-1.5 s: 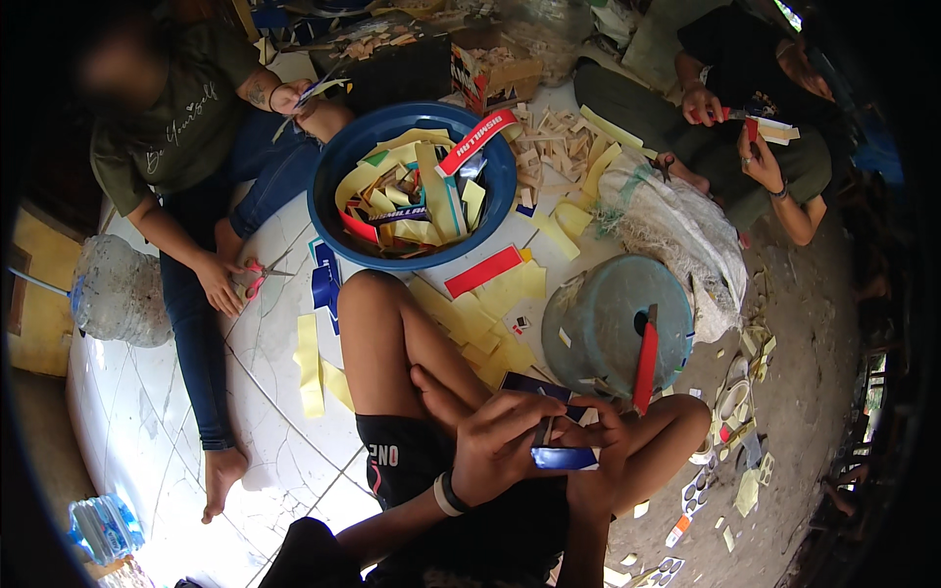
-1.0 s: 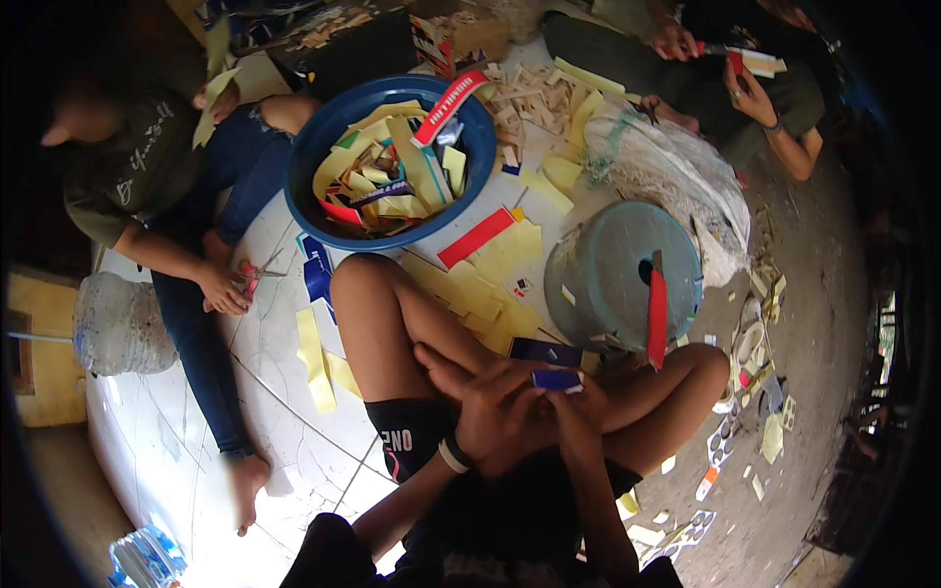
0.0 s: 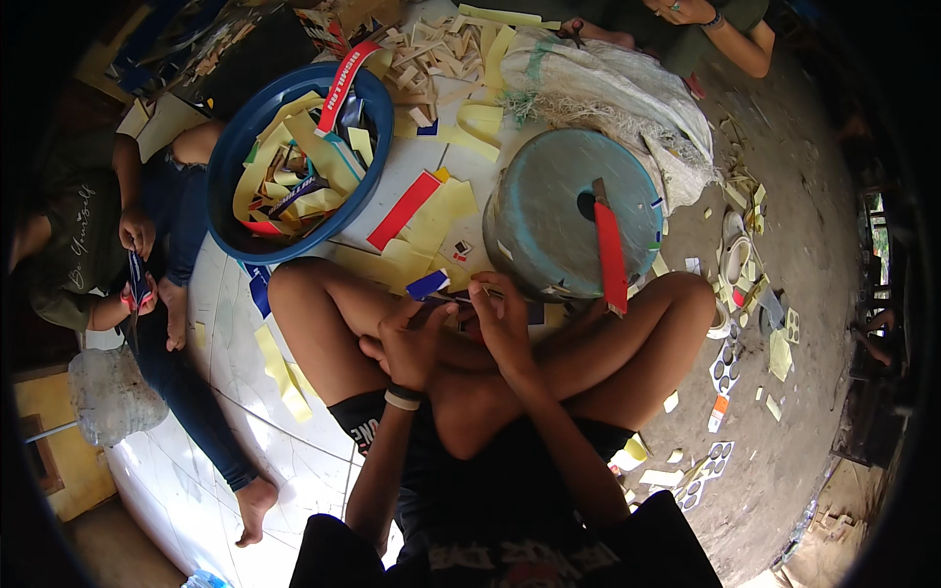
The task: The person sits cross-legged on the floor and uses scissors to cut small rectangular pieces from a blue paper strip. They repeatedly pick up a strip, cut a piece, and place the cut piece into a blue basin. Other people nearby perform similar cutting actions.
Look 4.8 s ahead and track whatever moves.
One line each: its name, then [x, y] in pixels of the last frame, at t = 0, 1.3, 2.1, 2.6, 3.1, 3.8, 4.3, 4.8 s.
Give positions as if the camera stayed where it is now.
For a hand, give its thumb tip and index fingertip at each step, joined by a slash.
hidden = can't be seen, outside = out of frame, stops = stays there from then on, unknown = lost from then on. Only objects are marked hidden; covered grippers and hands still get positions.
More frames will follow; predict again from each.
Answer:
small frame wrapped in blue BISMILLAH sticker: [441, 290] [437, 300] [408, 294] [424, 274] [418, 273] [415, 283] [423, 266] [468, 308]
left hand: [450, 308]/[444, 295] [453, 310]/[444, 297] [423, 296]/[425, 287] [435, 300]/[445, 296] [433, 295]/[440, 289] [433, 299]/[439, 286] [429, 286]/[443, 292] [439, 293]/[447, 296]
right hand: [470, 288]/[471, 288] [469, 290]/[470, 302] [460, 301]/[454, 294] [439, 351]/[432, 331] [446, 341]/[441, 331] [466, 304]/[461, 304] [445, 332]/[443, 317] [484, 295]/[483, 292]

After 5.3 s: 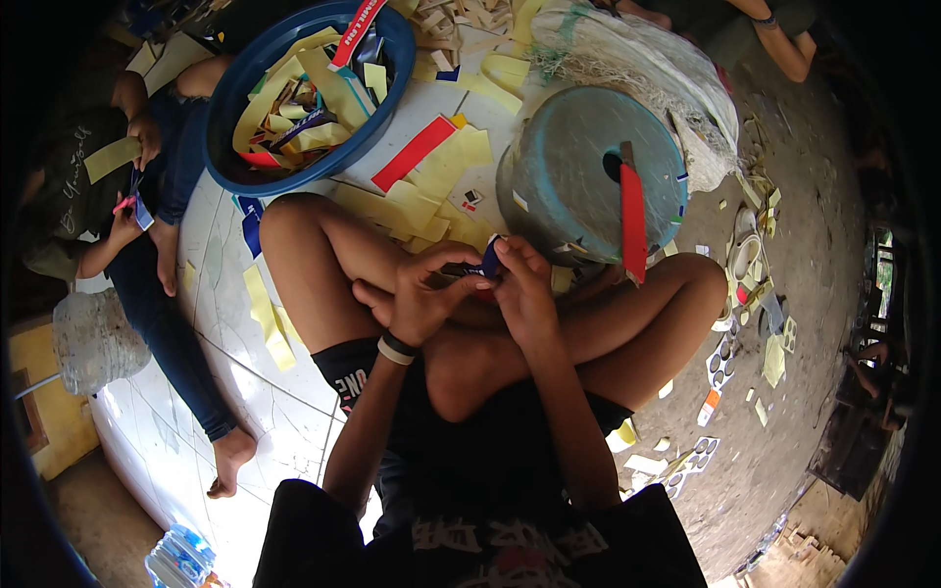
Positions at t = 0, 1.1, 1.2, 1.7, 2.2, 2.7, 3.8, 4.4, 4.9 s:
small frame wrapped in blue BISMILLAH sticker: [478, 265] [459, 266] [459, 266] [461, 264] [479, 249] [450, 253] [462, 280] [473, 272] [479, 267]
left hand: [485, 283]/[478, 260] [445, 239]/[446, 234] [445, 239]/[445, 234] [448, 234]/[451, 230] [467, 242]/[472, 234] [428, 226]/[453, 228] [439, 236]/[438, 230] [447, 238]/[446, 223] [451, 238]/[452, 222]
right hand: [503, 242]/[500, 246] [459, 261]/[465, 244] [460, 262]/[466, 245] [464, 256]/[466, 255] [483, 241]/[480, 244] [456, 260]/[458, 248] [469, 268]/[457, 274] [483, 260]/[464, 261] [487, 253]/[470, 258]

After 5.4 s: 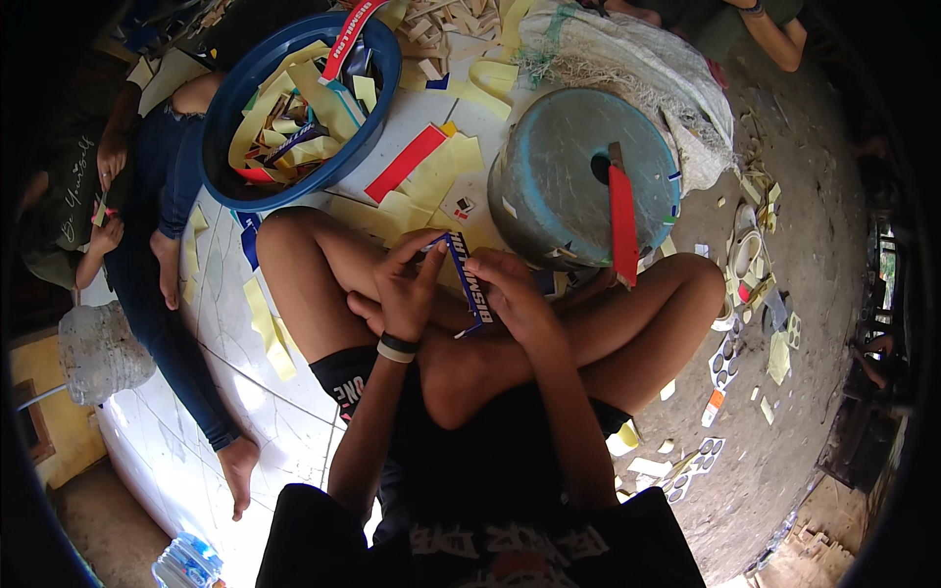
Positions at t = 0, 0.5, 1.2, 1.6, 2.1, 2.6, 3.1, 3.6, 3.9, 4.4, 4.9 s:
small frame wrapped in blue BISMILLAH sticker: [469, 279] [464, 247] [460, 255] [458, 256] [465, 257] [470, 256] [420, 203] [410, 200] [436, 215] [461, 229] [461, 229]
plain blue sticker strip: [541, 281] [541, 281] [541, 281] [541, 281] [541, 281] [541, 281] [541, 281] [488, 287] [483, 274] [492, 282] [406, 330]
left hand: [444, 248]/[443, 231] [443, 245]/[444, 223] [449, 258]/[449, 234] [455, 262]/[453, 235] [452, 258]/[452, 231] [461, 254]/[457, 228] [398, 233]/[393, 230] [407, 233]/[399, 217] [432, 239]/[426, 220] [393, 261]/[398, 242] [247, 340]/[231, 330]
right hand: [471, 261]/[463, 268] [473, 249]/[466, 252] [471, 260]/[468, 261] [477, 261]/[472, 265] [478, 258]/[471, 264] [482, 248]/[483, 222] [503, 233]/[487, 223] [475, 288]/[469, 278] [489, 249]/[497, 246] [514, 249]/[524, 239] [429, 290]/[438, 281]

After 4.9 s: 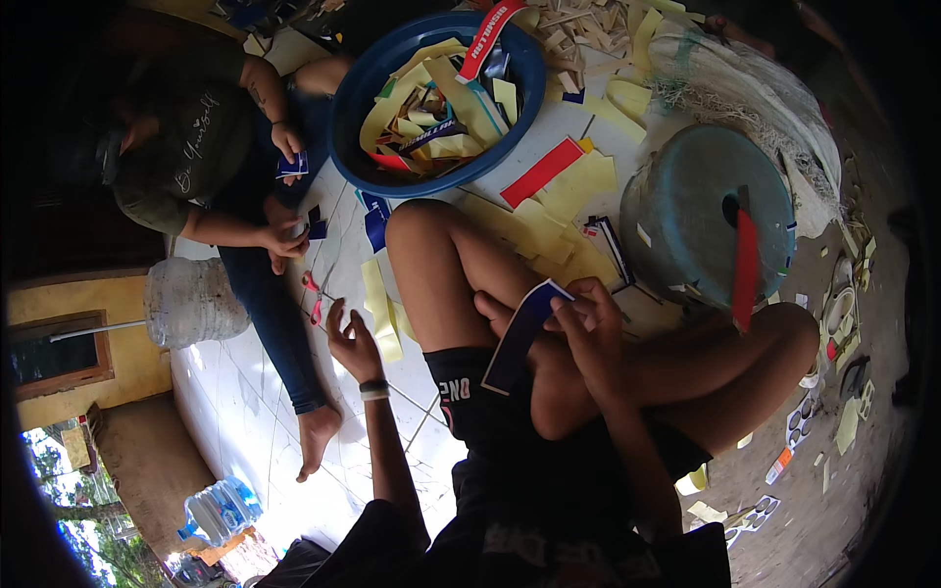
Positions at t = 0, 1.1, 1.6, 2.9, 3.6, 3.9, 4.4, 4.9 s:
plain blue sticker strip: [523, 337] [518, 331] [517, 331] [547, 266] [566, 224] [582, 243] stops
pink-handled scissors: [316, 295] [356, 350] [573, 362] [600, 315] [601, 304] [599, 295] stops
left hand: [355, 316]/[340, 305] [338, 358]/[344, 358] [535, 353]/[562, 349] [524, 268]/[520, 263] [547, 219]/[543, 217] [567, 232]/[563, 231] stops
right hand: [554, 302]/[563, 294] [555, 337]/[544, 325] [591, 384]/[573, 371] [586, 347]/[591, 304] [579, 334]/[592, 312] [575, 327]/[588, 305] [577, 322]/[589, 301] [580, 318]/[590, 301]

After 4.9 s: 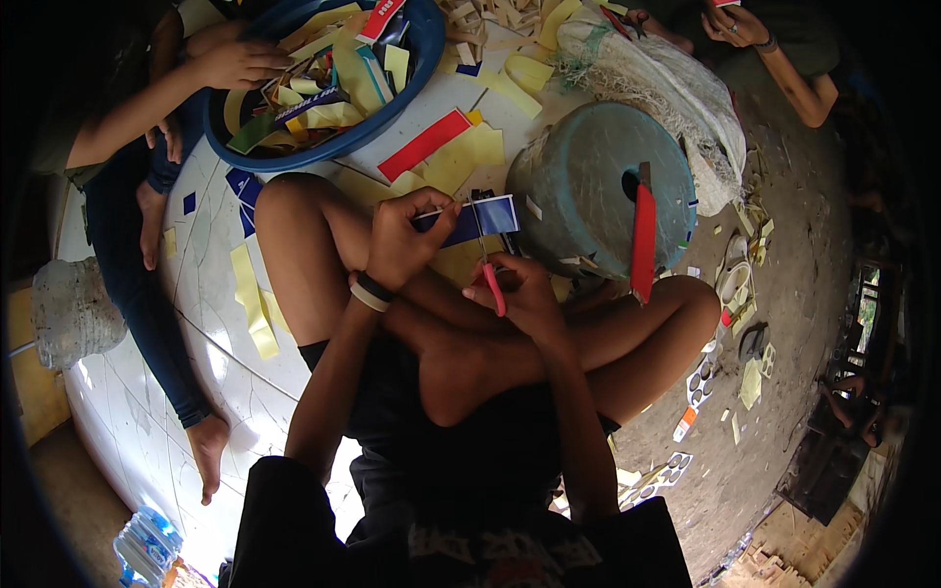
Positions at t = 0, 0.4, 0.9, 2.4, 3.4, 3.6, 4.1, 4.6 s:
plain blue sticker strip: [468, 219] [420, 183] [401, 169] stops
pink-handled scissors: [488, 268] [473, 277] [507, 302] [582, 225] [591, 188] stops
small blue rectangular sticker piece: hidden hidden hidden [451, 174] [482, 239] stops
left hand: [456, 208]/[452, 209] [415, 172]/[408, 167] [458, 216]/[456, 190] [446, 180]/[442, 183] [468, 225]/[477, 217] [474, 227]/[480, 220] [467, 225]/[476, 216] [464, 229]/[472, 228]
right hand: [465, 296]/[474, 278] [454, 310]/[476, 270] [492, 328]/[518, 296] [589, 222]/[588, 208] [490, 238]/[495, 232] [490, 236]/[493, 229] stops

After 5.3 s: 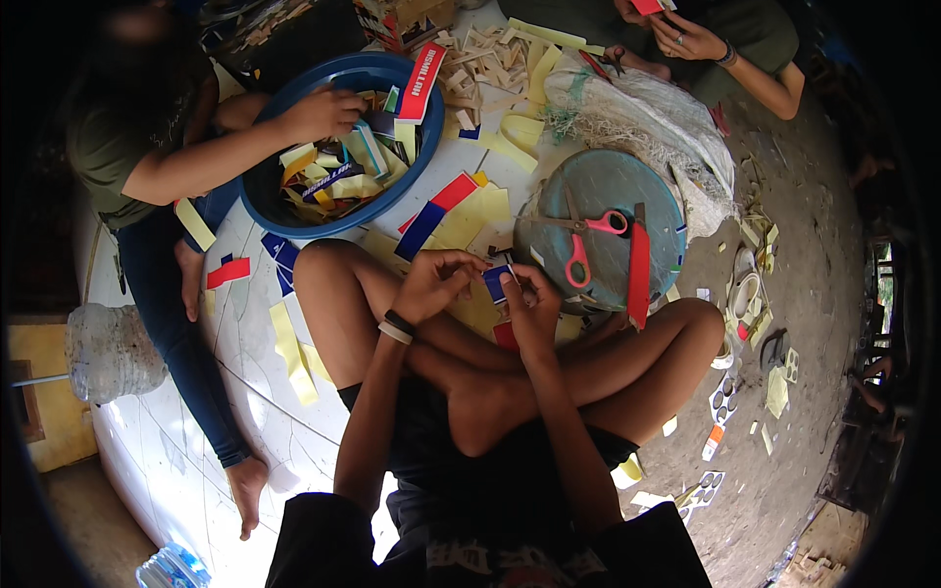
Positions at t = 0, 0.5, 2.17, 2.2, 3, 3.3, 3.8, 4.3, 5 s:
small frame wrapped in blue BISMILLAH sticker: [504, 259] [504, 259] [504, 259] [504, 259] hidden hidden [486, 301] [492, 308] [471, 281]
small blue rectangular sticker piece: [498, 284] [496, 284] [473, 266] [469, 263] [503, 272] [509, 273] [513, 261] stops
left hand: [471, 275]/[482, 270] [476, 277]/[480, 274] [474, 266]/[470, 241] [470, 263]/[464, 237] [496, 280]/[506, 241] [483, 274]/[493, 256] [483, 273]/[494, 257] [486, 293]/[494, 266] [451, 258]/[464, 273]
right hand: [503, 277]/[504, 271] [502, 275]/[503, 270] [482, 290]/[490, 281] [481, 290]/[488, 280] [518, 280]/[517, 274] [522, 280]/[519, 272] [517, 280]/[513, 260] [507, 280]/[509, 260] [521, 272]/[513, 263]

